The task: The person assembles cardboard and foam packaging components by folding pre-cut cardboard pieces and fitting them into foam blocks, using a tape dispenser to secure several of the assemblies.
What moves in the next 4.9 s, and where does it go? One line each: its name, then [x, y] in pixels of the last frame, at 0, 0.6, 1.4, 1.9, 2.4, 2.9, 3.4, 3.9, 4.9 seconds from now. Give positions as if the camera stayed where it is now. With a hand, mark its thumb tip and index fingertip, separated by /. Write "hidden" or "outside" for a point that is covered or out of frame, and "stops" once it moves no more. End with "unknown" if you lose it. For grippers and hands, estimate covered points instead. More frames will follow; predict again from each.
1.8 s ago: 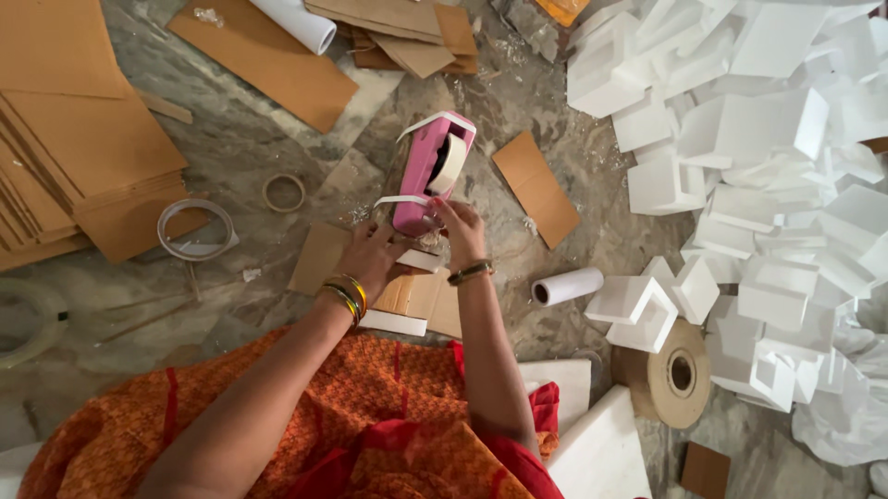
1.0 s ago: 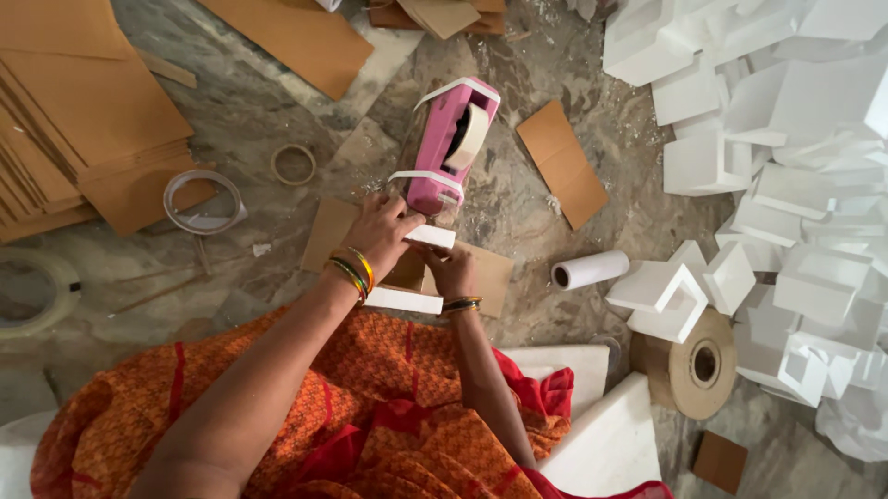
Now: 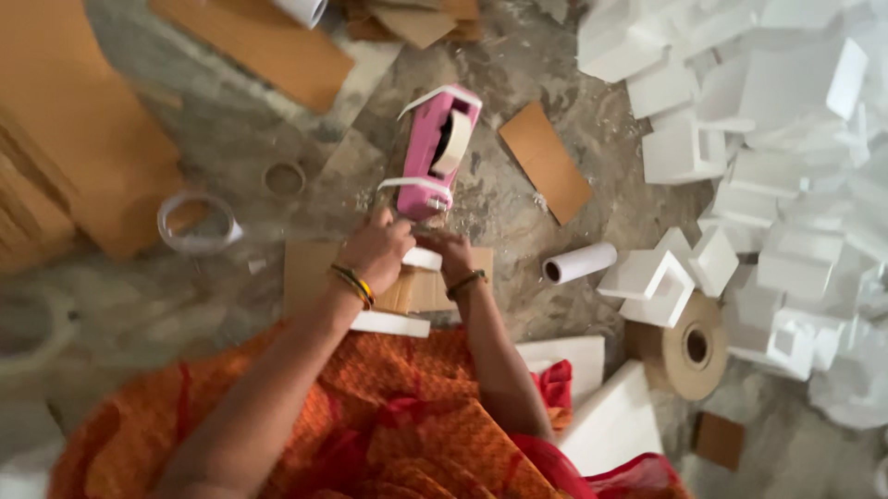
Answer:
white U-shaped foam block lined with brown cardboard: [400, 291] [398, 294] [423, 278] [420, 284] [425, 287] [417, 286] [422, 290] [418, 292] [447, 282]
left hand: [397, 252]/[402, 251] [399, 251]/[408, 253] [395, 244]/[399, 240] [434, 173]/[419, 176] [424, 269]/[416, 253] [395, 273]/[393, 224] [428, 235]/[415, 216] [433, 218]/[420, 223] [404, 268]/[388, 246]
right hand: [433, 229]/[426, 227] [434, 268]/[435, 243] [434, 265]/[467, 221] [422, 263]/[435, 237] [421, 268]/[435, 236] [426, 271]/[437, 238] [427, 272]/[435, 247] [426, 273]/[433, 245] [476, 299]/[500, 288]

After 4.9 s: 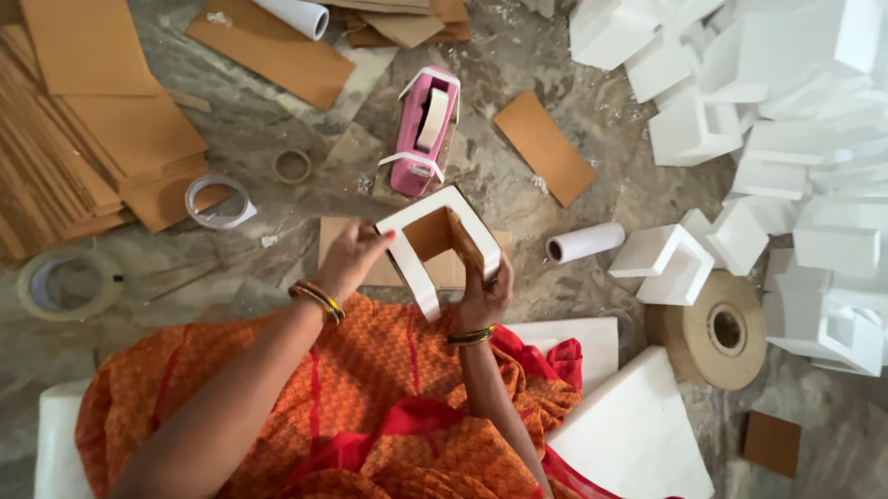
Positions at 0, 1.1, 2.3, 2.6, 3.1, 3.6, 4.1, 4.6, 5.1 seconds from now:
white U-shaped foam block lined with brown cardboard: [438, 247] [411, 241] [414, 244] [412, 240] [410, 242] [406, 256] [409, 258] [416, 261] [426, 279]
left hand: [396, 234]/[384, 220] [389, 239]/[378, 194] [389, 238]/[381, 196] [389, 237]/[378, 196] [389, 238]/[382, 188] [396, 234]/[402, 215] [392, 238]/[405, 213] [391, 234]/[398, 211] [409, 244]/[422, 235]
right hand: [467, 260]/[489, 248] [430, 164]/[429, 165] [409, 238]/[406, 231] [398, 236]/[391, 224] [429, 241]/[448, 213] [429, 252]/[428, 223] [430, 186]/[426, 189] [428, 194]/[427, 197] [443, 241]/[435, 240]

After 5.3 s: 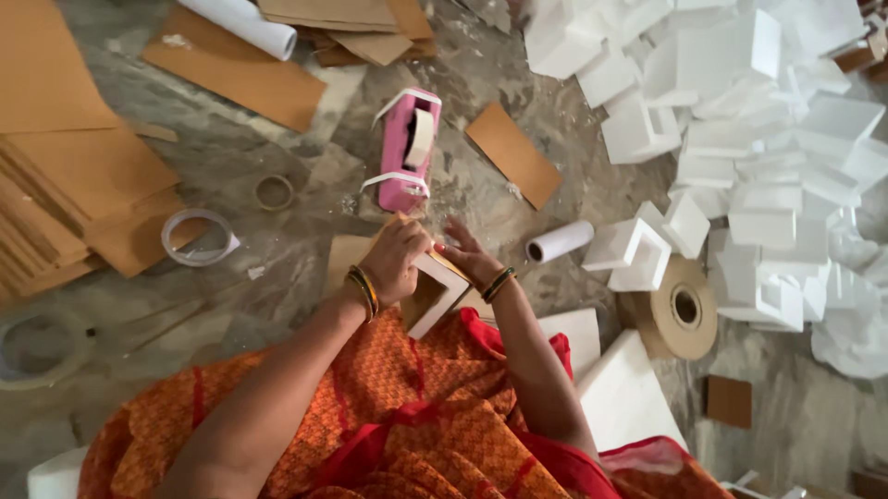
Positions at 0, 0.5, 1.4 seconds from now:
white U-shaped foam block lined with brown cardboard: [427, 281] [436, 281] [425, 252]
left hand: [410, 262]/[424, 252] [427, 277]/[444, 267] [403, 222]/[399, 197]
right hand: [440, 248]/[445, 228] [455, 243]/[461, 222] [495, 232]/[452, 235]

